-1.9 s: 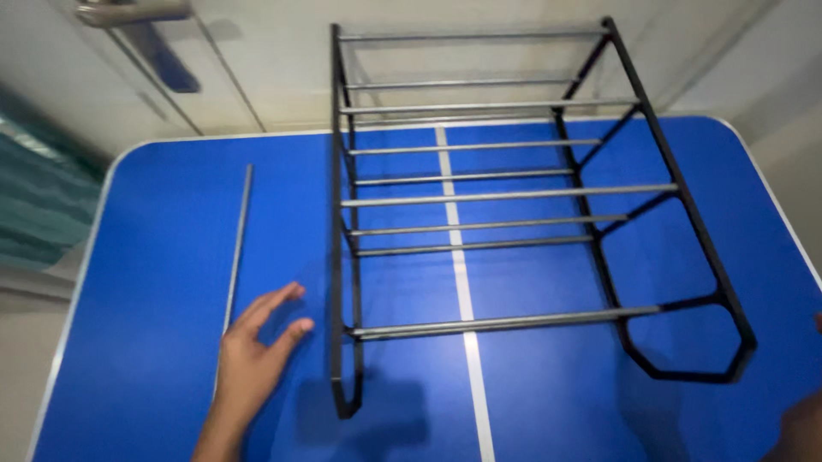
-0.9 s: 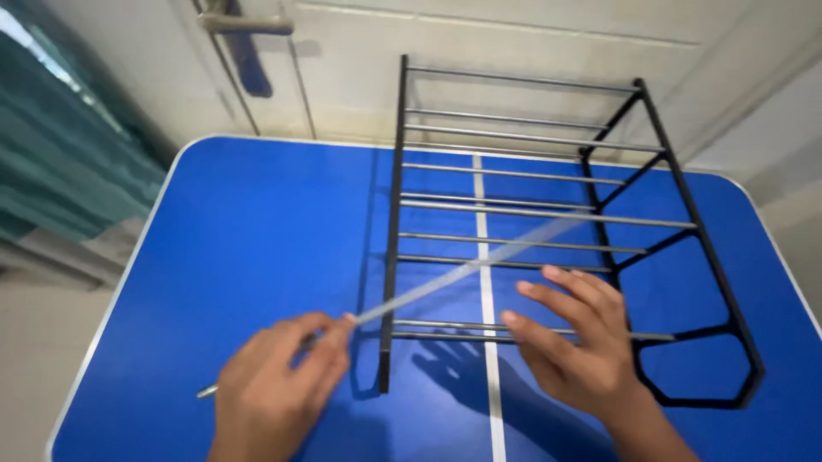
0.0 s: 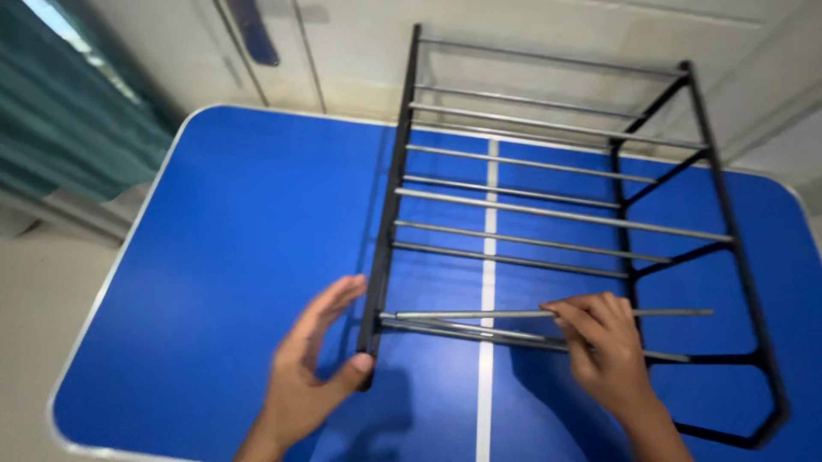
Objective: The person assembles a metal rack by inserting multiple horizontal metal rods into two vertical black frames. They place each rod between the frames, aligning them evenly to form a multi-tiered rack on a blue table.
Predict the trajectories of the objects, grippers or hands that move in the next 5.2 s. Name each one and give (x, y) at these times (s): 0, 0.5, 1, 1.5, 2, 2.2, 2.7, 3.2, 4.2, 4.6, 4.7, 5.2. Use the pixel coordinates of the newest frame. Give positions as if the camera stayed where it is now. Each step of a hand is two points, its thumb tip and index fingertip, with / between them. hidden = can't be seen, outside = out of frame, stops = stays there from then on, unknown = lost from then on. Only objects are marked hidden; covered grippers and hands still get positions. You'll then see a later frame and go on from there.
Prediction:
black-framed metal rack: (539, 225) (532, 230) (534, 229) (538, 228) (532, 227) (533, 236) (535, 232) (533, 237) (541, 231) (529, 231) (532, 231) (524, 232)
silver metal rod: (546, 313) (544, 308) (558, 320) (557, 325) (529, 331) (525, 339) (545, 339) (552, 349) (541, 336) (532, 341) (538, 338) (531, 329)
left hand: (372, 357)/(350, 283) (390, 367)/(376, 295) (399, 377)/(386, 303) (380, 339)/(374, 291) (344, 319)/(350, 279) (346, 330)/(352, 300) (326, 333)/(326, 324) (331, 338)/(330, 325) (352, 317)/(348, 289) (341, 324)/(320, 270) (332, 330)/(328, 278) (299, 336)/(321, 296)
right hand: (561, 320)/(549, 303) (552, 313)/(539, 298) (564, 321)/(549, 310) (557, 339)/(546, 310) (759, 405)/(800, 392) (750, 406)/(782, 379) (776, 401)/(775, 371) (786, 404)/(773, 372) (814, 432)/(753, 371) (779, 421)/(707, 354) (767, 406)/(694, 340) (758, 391)/(718, 348)

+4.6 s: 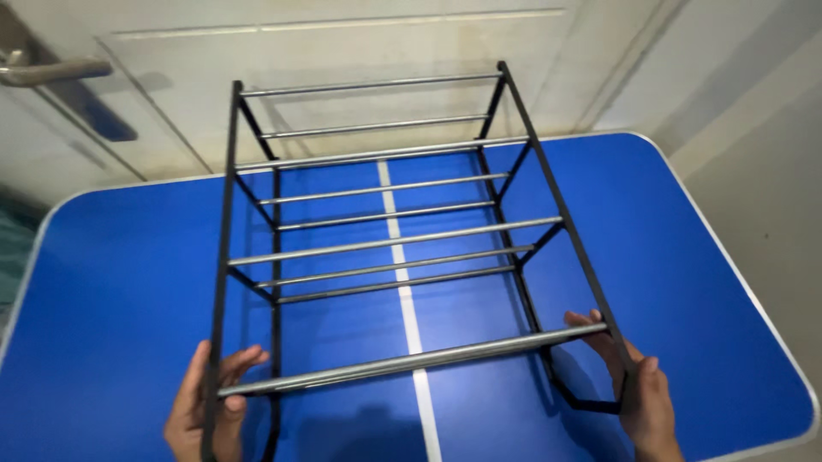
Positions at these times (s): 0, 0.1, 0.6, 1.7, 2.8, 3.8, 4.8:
black-framed metal rack: (396, 250) (402, 249) (396, 256) (389, 271) (371, 102) (376, 53) (376, 53)
silver metal rod: (414, 359) (424, 352) (422, 339) (424, 318) (420, 13) outside outside
left hand: (236, 398)/(206, 347) (229, 407)/(222, 350) (196, 424)/(225, 369) (421, 454)/(420, 416) (359, 243)/(361, 188) (358, 249)/(342, 207) (373, 312)/(354, 273)
right hand: (650, 358)/(593, 311) (641, 347)/(582, 301) (637, 333)/(604, 303) (409, 384)/(402, 372) (416, 107)/(388, 47) (413, 247)/(416, 206) (405, 322)/(410, 274)

